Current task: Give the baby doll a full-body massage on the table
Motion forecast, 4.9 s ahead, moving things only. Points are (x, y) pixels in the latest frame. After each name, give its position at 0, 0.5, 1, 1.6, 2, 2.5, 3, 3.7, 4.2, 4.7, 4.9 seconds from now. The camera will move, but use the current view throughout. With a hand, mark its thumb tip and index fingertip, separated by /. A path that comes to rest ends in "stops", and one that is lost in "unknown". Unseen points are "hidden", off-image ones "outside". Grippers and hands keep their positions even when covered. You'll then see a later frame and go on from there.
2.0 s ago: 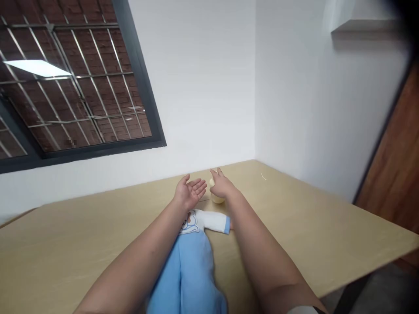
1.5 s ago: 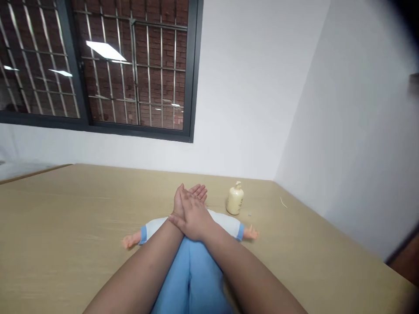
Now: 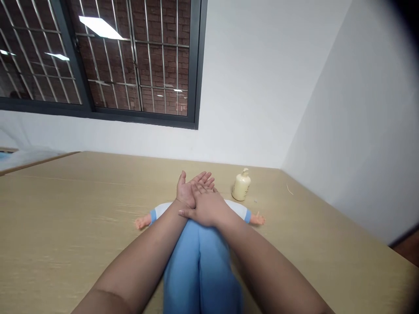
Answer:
baby doll in blue and white outfit: (199, 237) (199, 237) (199, 237) (199, 237) (199, 237) (199, 237) (199, 237) (201, 233) (204, 232) stops
left hand: (186, 171)/(205, 171) (185, 171)/(205, 170) (184, 170)/(205, 171) (183, 171)/(205, 171) (182, 171)/(205, 171) (183, 170)/(204, 171) (182, 171)/(202, 170) (191, 198)/(194, 198) (193, 201)/(195, 200) (211, 247)/(221, 234) (205, 219)/(211, 209)
right hand: (180, 213)/(192, 186) (175, 231)/(184, 193) (182, 223)/(195, 203) (180, 217)/(190, 186) (178, 232)/(188, 206) (179, 221)/(195, 190) (174, 219)/(183, 189) (188, 254)/(175, 241) (209, 204)/(206, 197) (217, 197)/(217, 206) (216, 197)/(216, 203)

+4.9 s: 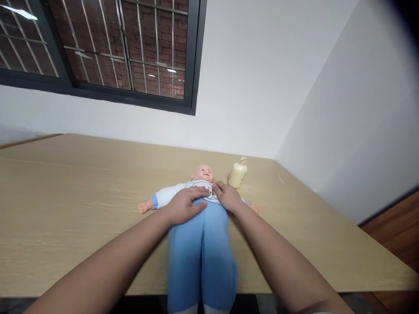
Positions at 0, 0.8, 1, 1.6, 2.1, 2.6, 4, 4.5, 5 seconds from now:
left hand: (204, 204)/(210, 195) (189, 187)/(191, 190) (190, 187)/(193, 189) (206, 212)/(212, 211) (196, 190)/(199, 184) (189, 185)/(193, 189) (193, 188)/(197, 184) (187, 186)/(186, 194) (187, 188)/(188, 191)
right hand: (214, 184)/(213, 190) (192, 221)/(181, 212) (202, 198)/(194, 192) (215, 185)/(216, 193) (214, 185)/(214, 193) (198, 223)/(188, 218) (216, 185)/(214, 190) (193, 237)/(179, 220) unknown

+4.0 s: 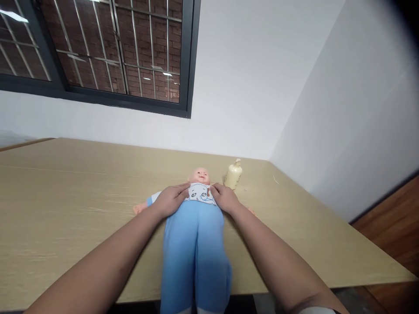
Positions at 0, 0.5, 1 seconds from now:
left hand: (189, 191)/(193, 186) (184, 189)/(182, 197) (184, 191)/(185, 194)
right hand: (212, 187)/(210, 192) (189, 240)/(175, 224) unknown

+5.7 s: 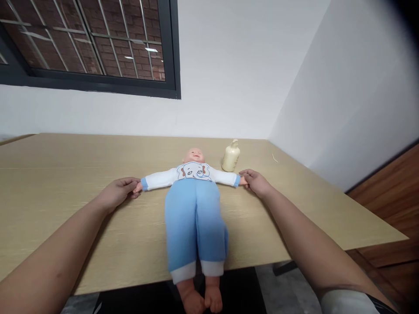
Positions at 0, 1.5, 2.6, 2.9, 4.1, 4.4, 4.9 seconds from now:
right hand: (242, 174)/(240, 175) (243, 178)/(239, 175) (239, 179)/(238, 179) (240, 177)/(238, 178) (245, 186)/(238, 178) (240, 183)/(238, 179) (239, 176)/(239, 179)

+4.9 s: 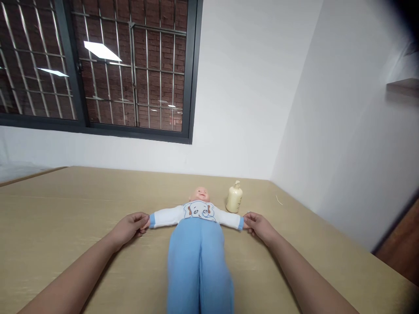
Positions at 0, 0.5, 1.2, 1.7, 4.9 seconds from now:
left hand: (152, 216)/(146, 228) (152, 223)/(153, 224) (153, 220)/(148, 226) (152, 224)/(151, 222) (172, 200)/(180, 203)
right hand: (244, 218)/(244, 222) (247, 222)/(243, 217) (243, 223)/(243, 222) (247, 219)/(244, 217) (237, 199)/(223, 200)

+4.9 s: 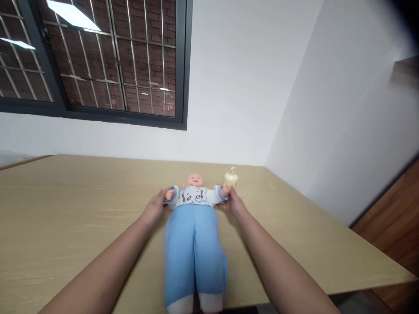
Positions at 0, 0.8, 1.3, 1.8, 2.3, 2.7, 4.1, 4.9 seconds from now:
left hand: (165, 187)/(175, 189) (169, 191)/(175, 190) (186, 202)/(186, 191) (146, 189)/(158, 194) (173, 191)/(178, 188) (189, 200)/(188, 191) (169, 189)/(177, 189) (176, 191)/(181, 192)
right hand: (232, 185)/(218, 186) (223, 189)/(216, 188) (203, 206)/(201, 193) (248, 185)/(231, 191) (216, 192)/(206, 193) (200, 205)/(195, 199) (220, 190)/(211, 190) (219, 189)/(209, 189)

